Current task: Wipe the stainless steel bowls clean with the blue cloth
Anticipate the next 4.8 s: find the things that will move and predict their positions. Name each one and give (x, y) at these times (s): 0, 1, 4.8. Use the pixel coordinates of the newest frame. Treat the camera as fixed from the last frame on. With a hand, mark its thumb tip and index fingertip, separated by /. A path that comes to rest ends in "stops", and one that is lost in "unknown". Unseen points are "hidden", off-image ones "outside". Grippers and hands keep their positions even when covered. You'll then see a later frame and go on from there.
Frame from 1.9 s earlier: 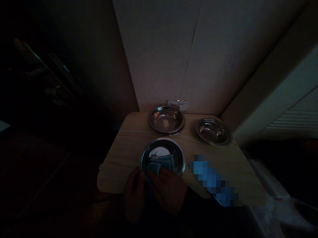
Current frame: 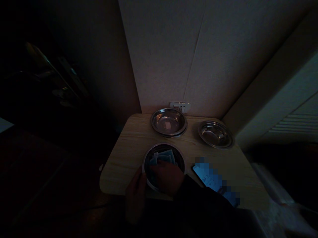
blue cloth: (161, 162) (158, 163) (153, 167)
right hand: (157, 175)/(150, 172) (157, 172)/(148, 157) (146, 176)/(143, 169)

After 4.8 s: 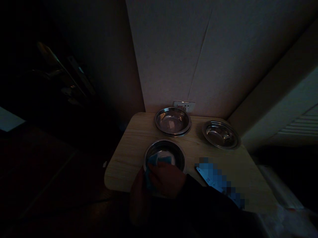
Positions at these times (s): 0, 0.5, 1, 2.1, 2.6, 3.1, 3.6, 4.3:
blue cloth: (156, 166) (157, 166) (161, 169) (173, 172) (173, 171) (166, 174) (174, 171) (163, 171)
right hand: (149, 174)/(146, 168) (149, 177)/(146, 169) (154, 183)/(149, 174) (166, 191)/(159, 185) (167, 192)/(161, 187) (162, 194)/(160, 182) (173, 191)/(165, 182) (154, 188)/(152, 175)

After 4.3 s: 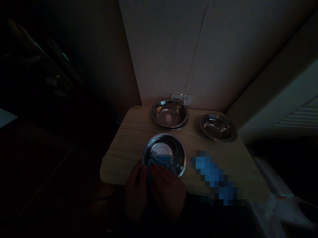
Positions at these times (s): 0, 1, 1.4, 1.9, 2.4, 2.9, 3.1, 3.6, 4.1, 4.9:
blue cloth: (159, 165) (168, 165) (161, 161) (159, 157) (159, 158) (156, 166) (158, 165) (162, 164) (168, 166) (169, 164)
right hand: (150, 181)/(148, 168) (165, 186)/(160, 177) (155, 171)/(150, 161) (156, 169)/(148, 160) (154, 174)/(145, 172) (153, 185)/(145, 174) (152, 182)/(148, 163) (153, 184)/(149, 171) (161, 181)/(155, 173) (160, 180)/(155, 173)

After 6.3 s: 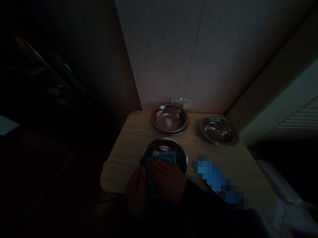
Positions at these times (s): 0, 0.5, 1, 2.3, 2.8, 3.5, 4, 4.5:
stainless steel bowl: (164, 162) (163, 160) (163, 161) (167, 168) (166, 167) (165, 164) (166, 164) (163, 165)
blue cloth: (160, 164) (169, 166) (165, 163) (160, 176) (170, 173) (166, 171) (165, 172) (173, 167)
left hand: (144, 168)/(147, 166) (144, 169)/(148, 167) (144, 168)/(147, 167) (146, 167)/(151, 169) (145, 168)/(149, 168) (144, 171)/(149, 175) (145, 170)/(150, 174) (143, 169)/(147, 174)
right hand: (151, 175)/(146, 165) (164, 173)/(159, 165) (160, 170)/(153, 161) (154, 190)/(148, 177) (160, 192)/(153, 185) (156, 190)/(149, 178) (156, 190)/(150, 174) (164, 195)/(158, 179)

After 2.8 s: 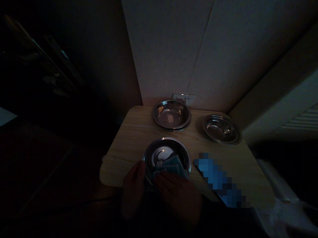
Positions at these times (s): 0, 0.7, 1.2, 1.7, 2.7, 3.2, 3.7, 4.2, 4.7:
stainless steel bowl: (166, 163) (165, 160) (167, 160) (164, 161) (164, 157) (165, 158) (166, 160) stops
blue cloth: (170, 169) (166, 167) (165, 168) (173, 163) (167, 165) (168, 160) stops
left hand: (146, 163)/(149, 164) (145, 166)/(149, 170) (146, 165)/(150, 169) (144, 164)/(147, 169) (147, 172)/(146, 166) (148, 169)/(148, 163) stops
right hand: (160, 187)/(153, 180) (156, 185)/(149, 173) (156, 185)/(150, 169) (164, 190)/(158, 174) (160, 183)/(152, 168) (160, 174)/(152, 163) (160, 176)/(149, 168) (160, 167)/(151, 160) (162, 174)/(150, 175)

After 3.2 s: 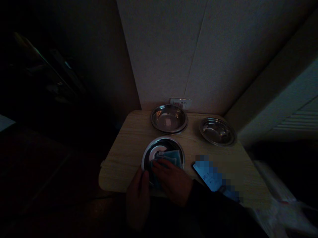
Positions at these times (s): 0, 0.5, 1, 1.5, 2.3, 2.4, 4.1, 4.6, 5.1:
stainless steel bowl: (163, 161) (164, 163) (165, 164) (165, 165) (164, 165) (167, 165) (167, 165) (161, 169) (164, 169)
blue cloth: (166, 163) (165, 162) (164, 159) (166, 161) (164, 161) (167, 162) (152, 177) (156, 176) (165, 176)
left hand: (147, 172)/(147, 166) (147, 172)/(148, 167) (148, 172)/(149, 167) (147, 171)/(148, 167) (148, 170)/(150, 165) (149, 170)/(151, 165) (140, 178)/(145, 173) (140, 177)/(143, 173) (143, 172)/(145, 167)
right hand: (159, 177)/(150, 166) (159, 179)/(148, 171) (159, 170)/(150, 163) (160, 177)/(149, 178) (159, 174)/(150, 177) (161, 177)/(152, 180) (149, 175)/(143, 169) (152, 196)/(142, 187) (155, 201)/(148, 185)

